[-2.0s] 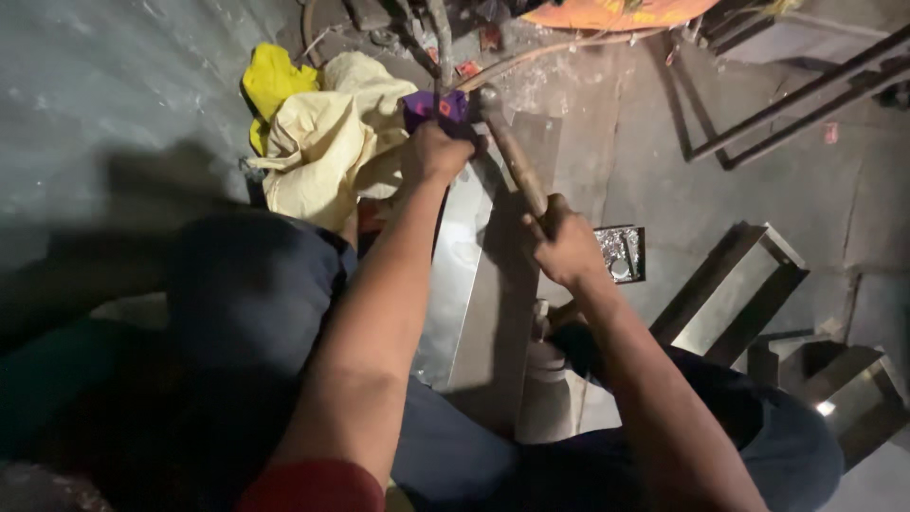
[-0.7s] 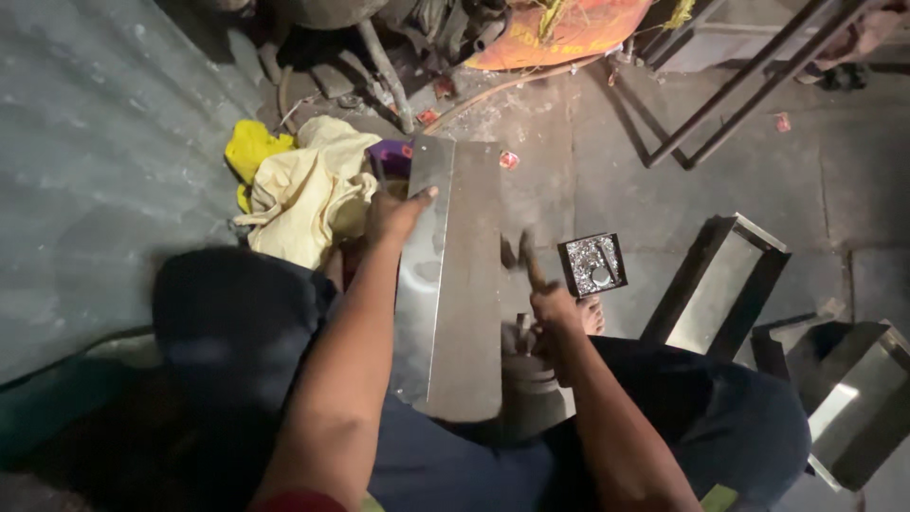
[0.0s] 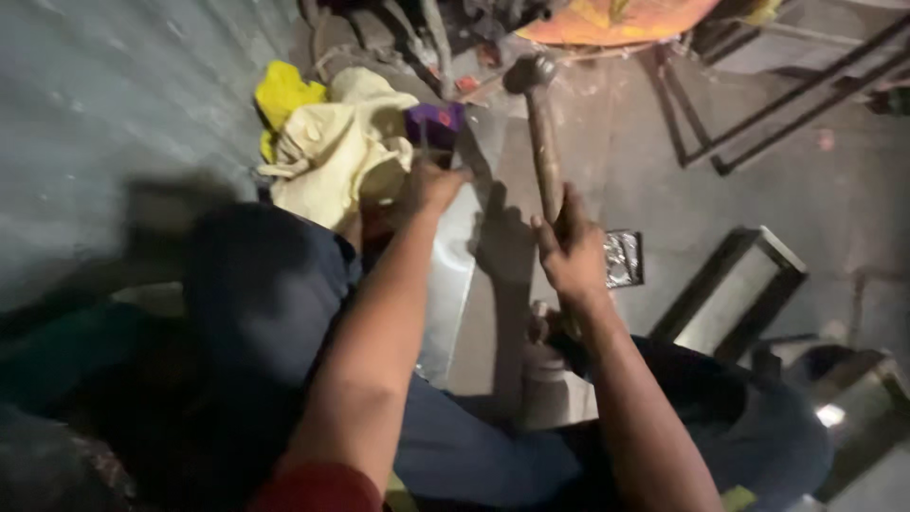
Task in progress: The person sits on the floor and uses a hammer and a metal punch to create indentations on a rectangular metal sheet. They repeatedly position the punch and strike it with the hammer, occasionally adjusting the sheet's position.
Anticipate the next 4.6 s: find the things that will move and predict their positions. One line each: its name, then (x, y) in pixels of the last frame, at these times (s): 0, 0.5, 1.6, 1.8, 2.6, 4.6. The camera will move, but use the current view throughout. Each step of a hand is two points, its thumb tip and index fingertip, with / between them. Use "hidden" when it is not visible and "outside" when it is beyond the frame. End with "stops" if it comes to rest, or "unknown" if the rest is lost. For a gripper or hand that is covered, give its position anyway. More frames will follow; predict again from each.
wooden-handled ball-peen hammer: (549, 174) (558, 271) (534, 304) stops
thin metal punch: (424, 145) (435, 157) (46, 56) (149, 1) hidden hidden
rectangular sheet-metal tray: (452, 256) (446, 246) (250, 23) (433, 109) outside outside
rectangular sheet-metal tray: (732, 299) (732, 299) (732, 299) (732, 299) (732, 299) (817, 310)
left hand: (475, 168)/(438, 167) (468, 189)/(432, 170) (167, 21)/(110, 2) (285, 47)/(284, 27) (478, 131)/(468, 121) (672, 358)/(644, 359)
right hand: (539, 227)/(563, 188) (541, 277)/(551, 278) (638, 213)/(627, 178) (674, 251)/(642, 163) outside (890, 335)/(880, 329)

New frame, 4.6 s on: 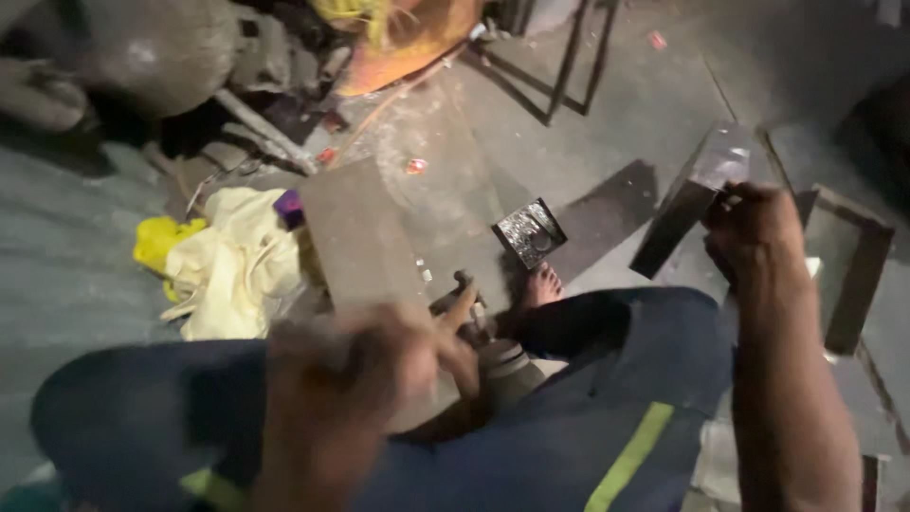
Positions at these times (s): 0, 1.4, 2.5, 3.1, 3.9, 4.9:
thin metal punch: hidden (271, 291) (313, 308) (311, 306) (244, 191) (265, 185)
rectangular sheet-metal tray: (692, 199) (296, 280) (338, 318) (335, 312) (339, 309) (352, 311)
left hand: (388, 331)/(412, 336) (314, 309)/(260, 299) (349, 328)/(302, 327) (343, 327)/(304, 325) (264, 192)/(256, 190) (289, 190)/(274, 192)
right hand: (741, 193)/(731, 192) (335, 440)/(340, 424) (371, 358)/(374, 341) (355, 332)/(349, 297) (371, 348)/(343, 303) (451, 295)/(478, 275)

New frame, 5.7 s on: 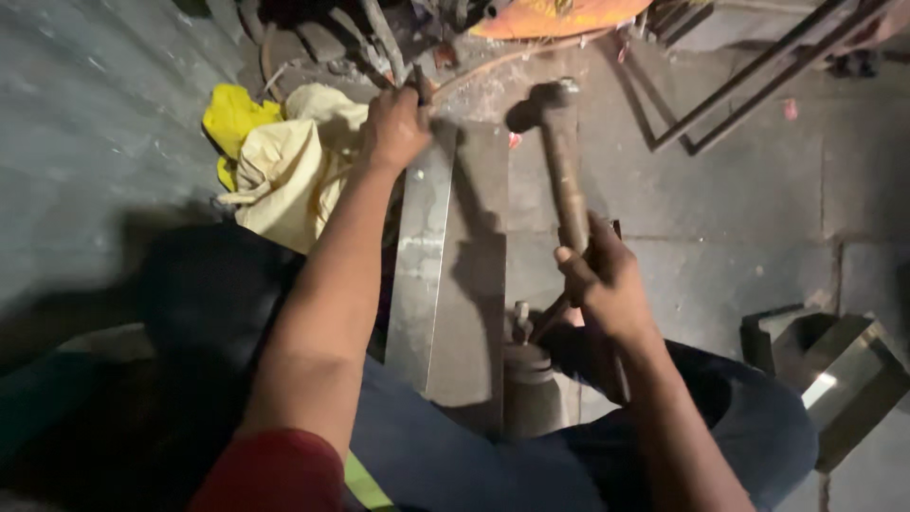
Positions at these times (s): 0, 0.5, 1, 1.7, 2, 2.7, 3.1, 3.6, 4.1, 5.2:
wooden-handled ball-peen hammer: (569, 206) (521, 162) (507, 143) (550, 160) (585, 206) (564, 217) (547, 253) (542, 268) stops
thin metal punch: (422, 88) (424, 110) (423, 93) (409, 93) (396, 85) (430, 79) (425, 94) (371, 121) (411, 111) (411, 178)
rectangular sheet-metal tray: (422, 253) (419, 263) (417, 248) (415, 252) (415, 247) (423, 246) (427, 242) (409, 236) (447, 209) (419, 249)
left hand: (423, 116)/(415, 100) (422, 126)/(426, 105) (423, 118)/(427, 96) (426, 109)/(418, 100) (424, 86)/(411, 95) (436, 98)/(430, 93) (432, 113)/(421, 114) (410, 124)/(394, 120) (440, 107)/(429, 110) (447, 206)/(397, 184)
right hand: (561, 256)/(574, 216) (521, 206)/(540, 135) (510, 205)/(533, 131) (544, 232)/(575, 158) (568, 257)/(591, 211) (548, 263)/(570, 226) (535, 277)/(547, 261) (605, 261)/(607, 258) (595, 254)/(600, 254) (584, 230)/(585, 222)

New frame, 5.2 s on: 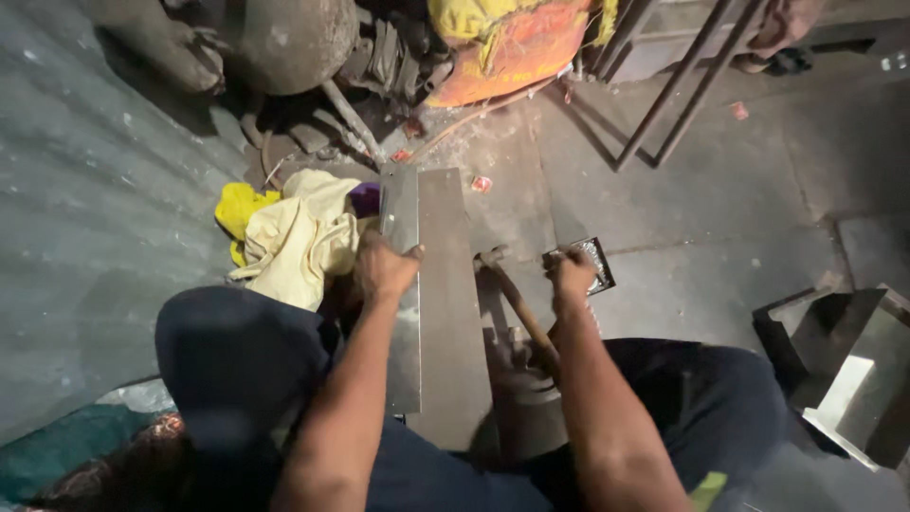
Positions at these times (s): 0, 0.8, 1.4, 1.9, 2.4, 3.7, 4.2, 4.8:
wooden-handled ball-peen hammer: (518, 306) (518, 306) (518, 306) (518, 306) (518, 306) (525, 310) (533, 255) (457, 228)
thin metal punch: (387, 232) (404, 252) (406, 255) (409, 255) (401, 247) (385, 242) (381, 240) (377, 235)
rectangular sheet-metal tray: (402, 292) (412, 295) (412, 296) (412, 296) (411, 296) (423, 307) stops
left hand: (420, 250)/(376, 239) (434, 278)/(394, 272) (437, 281)/(399, 276) (437, 281)/(400, 275) (435, 272)/(393, 270) (429, 264)/(398, 273) (427, 257)/(396, 260) (422, 252)/(402, 261)
right hand: (557, 256)/(557, 249) (411, 199)/(399, 190) (406, 201)/(394, 197) (413, 200)/(399, 195) (396, 184)/(400, 184) (521, 318)/(541, 310) (528, 270)/(537, 276) (478, 264)/(490, 257)

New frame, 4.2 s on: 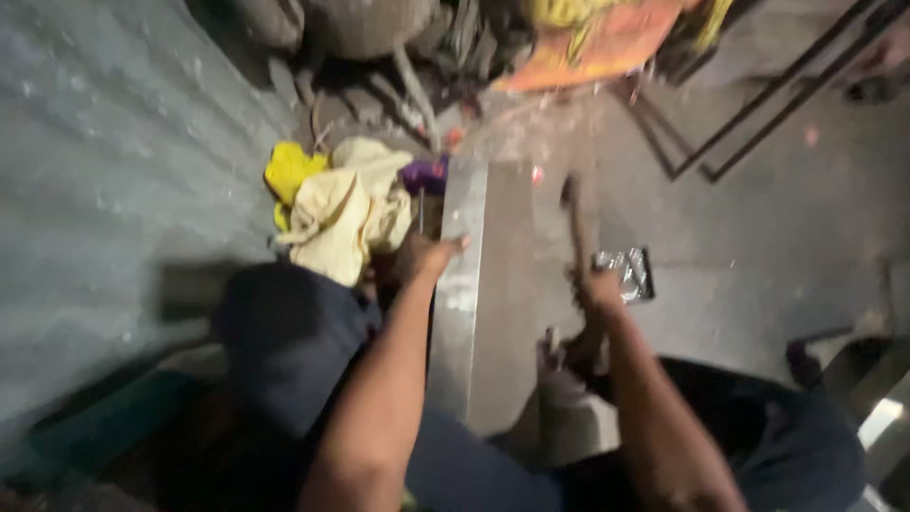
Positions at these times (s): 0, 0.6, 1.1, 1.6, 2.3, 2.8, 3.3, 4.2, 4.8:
wooden-handled ball-peen hammer: (583, 259) (525, 227) (525, 206) (539, 261) (559, 318) (554, 331) (562, 329) stops
thin metal punch: (421, 216) (419, 212) (423, 212) (419, 215) (417, 188) (414, 163) (475, 104) (334, 124) (566, 217)
rectangular sheet-metal tray: (456, 292) (455, 287) (458, 293) (453, 292) (450, 294) (418, 218) (439, 152) (571, 39) (558, 260)
left hand: (468, 242)/(432, 240) (465, 238)/(439, 242) (468, 242)/(436, 235) (465, 243)/(430, 225) (474, 263)/(430, 246) (446, 212)/(402, 192) (475, 151)/(447, 109) (493, 161)/(400, 104) (559, 308)/(530, 224)
right hand: (567, 269)/(575, 276) (529, 263)/(540, 256) (524, 236)/(548, 222) (530, 278)/(544, 268) (545, 329)/(555, 334) (547, 328)/(559, 325) (643, 217)/(646, 216) (650, 181)/(688, 127) (563, 284)/(551, 246)

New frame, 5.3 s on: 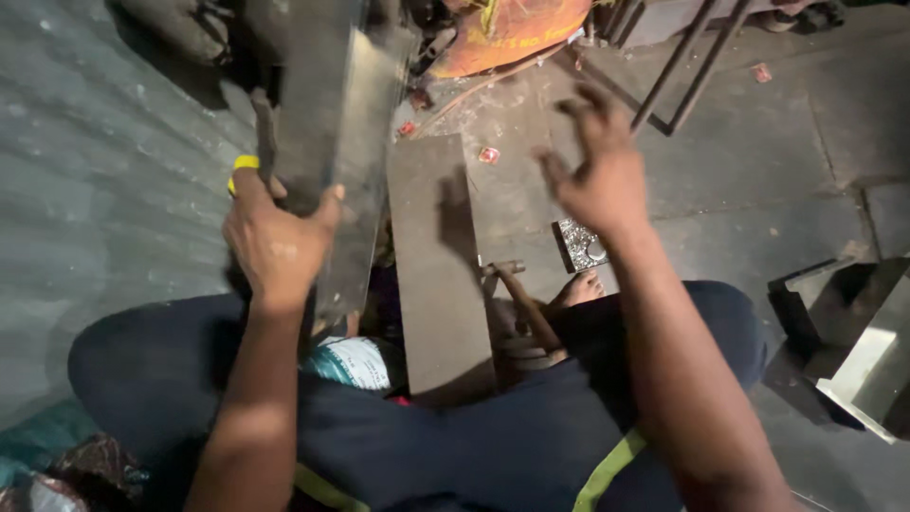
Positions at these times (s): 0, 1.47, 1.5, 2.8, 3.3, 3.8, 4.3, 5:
wooden-handled ball-peen hammer: (528, 309) (528, 309) (528, 309) (528, 309) (528, 309) (528, 309) (523, 276) (516, 218)
thin metal punch: (264, 149) (403, 226) (404, 223) (360, 128) (361, 131) (364, 134) (376, 133) (389, 140)
rectangular sheet-metal tray: (334, 156) (407, 262) (408, 259) (409, 264) (408, 260) (409, 262) (414, 266) (413, 272)
left hand: (346, 194)/(284, 187) (429, 261)/(387, 244) (430, 261)/(387, 244) (388, 143)/(380, 136) (386, 139)/(381, 135) (388, 143)/(380, 140) (395, 147)/(386, 148) (394, 155)/(390, 152)
right hand: (538, 156)/(559, 105) (488, 242)/(490, 210) (485, 244)/(485, 209) (428, 249)/(416, 215) (429, 247)/(416, 215) (430, 249)/(418, 215) (465, 230)/(466, 205) (523, 254)/(524, 247)

